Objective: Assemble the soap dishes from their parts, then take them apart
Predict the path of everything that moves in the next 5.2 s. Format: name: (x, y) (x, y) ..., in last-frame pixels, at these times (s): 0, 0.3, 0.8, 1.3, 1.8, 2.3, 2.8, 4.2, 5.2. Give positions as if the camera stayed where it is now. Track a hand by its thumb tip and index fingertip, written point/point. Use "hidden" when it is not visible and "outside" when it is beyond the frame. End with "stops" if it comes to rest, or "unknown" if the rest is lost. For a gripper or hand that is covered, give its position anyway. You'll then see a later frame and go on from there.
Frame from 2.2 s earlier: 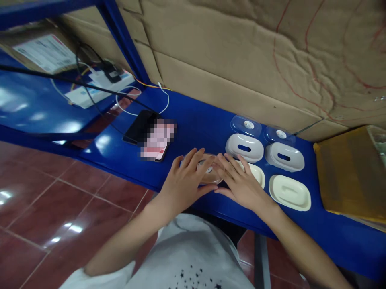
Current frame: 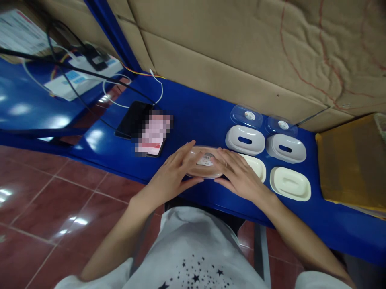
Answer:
peach slotted soap dish insert: (203, 163) (203, 163) (202, 162) (201, 163) (204, 153) (203, 117) stops
clear lid with sticker: (204, 160) (203, 160) (203, 160) (202, 161) (205, 151) (204, 113) stops
grey slotted soap dish insert: (245, 140) (245, 140) (245, 140) (245, 140) (245, 140) (246, 139) (254, 143) (244, 156) (244, 153)
left hand: (200, 177)/(204, 152) (199, 177)/(205, 153) (200, 177)/(204, 154) (199, 179)/(203, 157) (201, 164)/(204, 145) (243, 166)/(250, 150) (243, 180)/(261, 163) (236, 169)/(247, 152) (245, 130)/(255, 109)
right hand: (215, 179)/(211, 156) (215, 179)/(209, 158) (215, 178)/(209, 157) (216, 179)/(208, 160) (221, 173)/(219, 150) (253, 154)/(255, 133) (260, 156)/(266, 131) (249, 174)/(247, 153) (254, 169)/(258, 146)

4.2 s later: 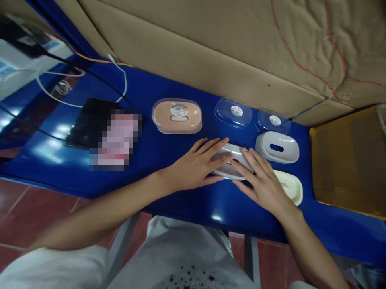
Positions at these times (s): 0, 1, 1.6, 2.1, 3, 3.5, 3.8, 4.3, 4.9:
clear lid with sticker: (233, 112) (238, 116) (244, 130) (231, 156) (232, 157) (233, 156) (232, 156) (231, 155) (230, 152)
left hand: (221, 177)/(233, 157) (232, 129)/(242, 104) (238, 149)/(244, 111) (229, 174)/(234, 144) (224, 174)/(235, 149) (225, 174)/(236, 150) (225, 172)/(241, 153) (224, 170)/(241, 153) (223, 168)/(238, 150)
right hand: (237, 181)/(233, 160) (242, 176)/(245, 152) (245, 179)/(262, 154) (242, 174)/(246, 154) (240, 177)/(242, 155) (241, 176)/(246, 155) (240, 176)/(248, 153) (239, 175)/(247, 154) (239, 172)/(246, 152)

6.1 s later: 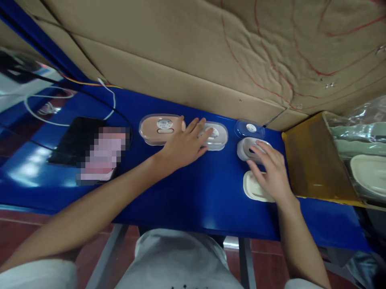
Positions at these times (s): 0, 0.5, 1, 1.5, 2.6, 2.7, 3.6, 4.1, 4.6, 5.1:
grey slotted soap dish insert: (211, 137) (206, 124) stops
clear lid with sticker: (212, 134) (207, 120) stops
grey slotted soap dish insert: (254, 150) (256, 152) (255, 152) (242, 161) (220, 164) stops
clear lid with sticker: (250, 129) (250, 129) (250, 129) (250, 129) (250, 129) (250, 129) (247, 141) (236, 152) (221, 159) (219, 160)
cream soap dish base: (259, 187) (269, 191) (236, 177) (222, 173) hidden hidden hidden hidden hidden hidden
left hand: (204, 144)/(211, 129) (260, 205)/(271, 181) (224, 185)/(233, 164) (212, 179)/(221, 156) (210, 176)/(219, 157) (210, 175)/(218, 157) (210, 176)/(219, 159) (210, 172)/(219, 148) (211, 174)/(221, 145) (211, 175)/(218, 148)
right hand: (249, 163)/(250, 147) (260, 158)/(265, 141) (251, 164)/(256, 143) (239, 174)/(246, 147) (222, 180)/(221, 156) (222, 179)/(220, 157) (244, 155)/(249, 140) (236, 168)/(242, 146) (225, 178)/(228, 153) (225, 179)/(226, 154)

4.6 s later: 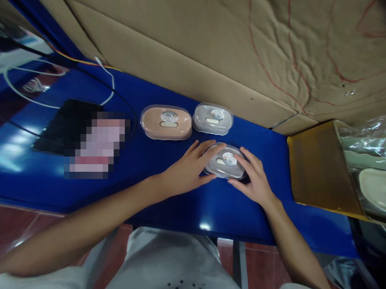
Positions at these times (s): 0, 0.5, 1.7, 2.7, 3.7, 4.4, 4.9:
peach slotted soap dish insert: (166, 124) (166, 124) (166, 124) (192, 165) (191, 170) (187, 157) (181, 146)
clear lid with sticker: (167, 119) (167, 119) (167, 119) (192, 162) (176, 130) (154, 111) (154, 111)
cream soap dish base: hidden hidden hidden hidden hidden (191, 172) (183, 168)
grey slotted soap dish insert: (225, 163) (223, 164) (229, 159) (249, 145) stops
clear lid with sticker: (226, 160) (224, 161) (229, 157) (246, 141) stops
left hand: (215, 175)/(229, 146) (213, 176)/(225, 148) (213, 172)/(223, 152) (193, 181)/(209, 162) (182, 141)/(184, 121) (195, 171)/(204, 152) (191, 157)/(197, 144)
right hand: (228, 180)/(235, 154) (227, 181)/(233, 155) (232, 176)/(237, 153) (214, 177)/(213, 155) (199, 190)/(196, 171) (208, 185)/(203, 171) (204, 185)/(198, 175)

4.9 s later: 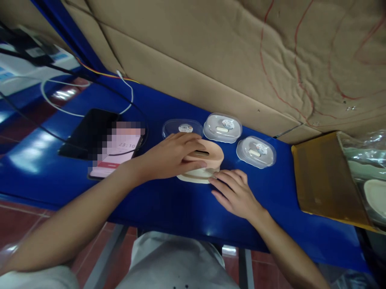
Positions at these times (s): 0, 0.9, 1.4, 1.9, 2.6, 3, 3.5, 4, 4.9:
peach slotted soap dish insert: (202, 155) (186, 146) (185, 152) stops
cream soap dish base: (198, 174) (183, 185) (176, 187) stops
grey slotted soap dish insert: (223, 129) (223, 129) (220, 130) (222, 165) (221, 165) (222, 173) (226, 158) (224, 161) (224, 161)
clear lid with sticker: (224, 126) (224, 126) (220, 125) (221, 135) stops
grey slotted soap dish insert: (256, 153) (256, 153) (256, 153) (256, 153) (256, 153) (256, 153) (256, 153) (258, 157) (263, 172)
clear lid with sticker: (257, 150) (257, 150) (257, 150) (257, 150) (257, 150) (257, 150) (257, 150) (260, 154) (258, 137)
left hand: (204, 164)/(208, 151) (183, 158)/(192, 138) (191, 170)/(196, 141) (180, 169)/(195, 138) (184, 170)/(197, 141) stops
right hand: (215, 191)/(209, 181) (201, 204)/(192, 203) (220, 140)/(218, 115) (218, 145)/(216, 128) (220, 172)/(216, 158) (229, 187)/(216, 176) (232, 171)/(222, 162) (253, 163)/(249, 142) (248, 146)/(250, 124)

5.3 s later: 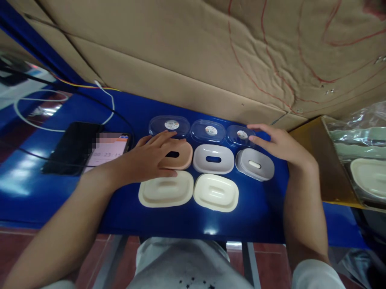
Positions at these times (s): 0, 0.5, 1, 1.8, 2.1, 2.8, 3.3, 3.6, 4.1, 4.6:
peach slotted soap dish insert: (173, 155) (173, 155) (173, 155) (173, 155) (173, 155) (173, 155) (173, 155) (173, 155) (168, 156) (167, 162)
grey slotted soap dish insert: (255, 165) (254, 165) (256, 172) (251, 158) stops
cream soap dish base: hidden hidden (246, 196) (246, 196) (246, 196) (250, 194) (254, 194) stops
right hand: (246, 137)/(242, 124) (251, 178)/(248, 164) (258, 187)/(253, 174) (254, 172)/(249, 163) (252, 170)/(246, 163) (247, 196)/(244, 195) (223, 211)/(212, 207) (221, 209)/(212, 205) (186, 176)/(175, 158) (185, 173)/(171, 150)

